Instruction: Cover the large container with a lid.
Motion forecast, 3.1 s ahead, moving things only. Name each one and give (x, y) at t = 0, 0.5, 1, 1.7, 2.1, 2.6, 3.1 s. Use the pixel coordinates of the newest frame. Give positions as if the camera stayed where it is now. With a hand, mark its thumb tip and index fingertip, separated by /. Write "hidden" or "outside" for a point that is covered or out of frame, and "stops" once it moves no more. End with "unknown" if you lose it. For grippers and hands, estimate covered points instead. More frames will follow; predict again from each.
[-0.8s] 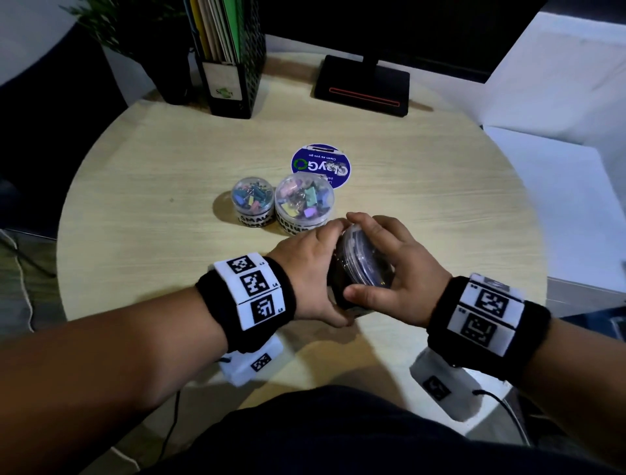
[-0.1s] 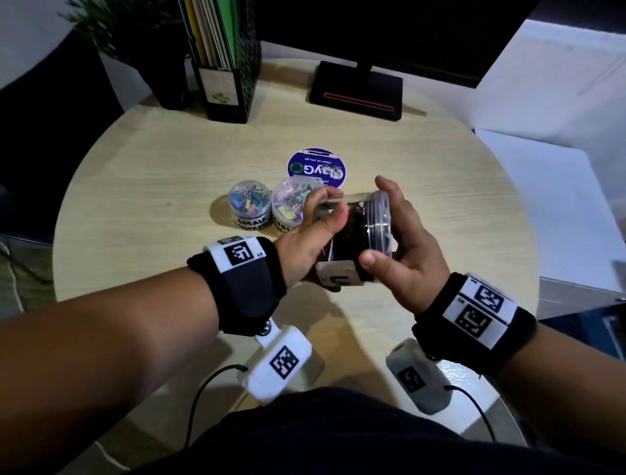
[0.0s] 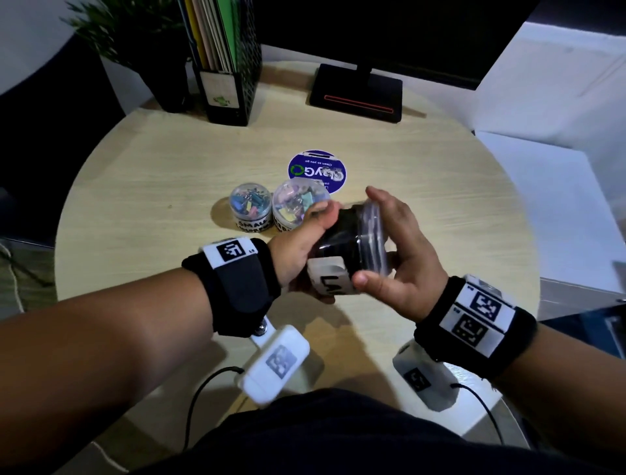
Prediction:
large clear lidded jar of black binder clips: (345, 249) (342, 263) (338, 248) (366, 230) (363, 227) (364, 213) (365, 212)
left hand: (342, 204)/(359, 228) (354, 227)/(340, 222) (345, 237)/(329, 210) (283, 237)/(311, 196) (301, 244)/(318, 202) (300, 245)/(317, 202) (305, 246)/(311, 216)
right hand: (352, 271)/(360, 190) (338, 263)/(353, 215) (343, 232)/(343, 210) (362, 239)/(367, 206) (364, 240)/(367, 223) (365, 227)/(363, 203) (365, 234)/(368, 197)

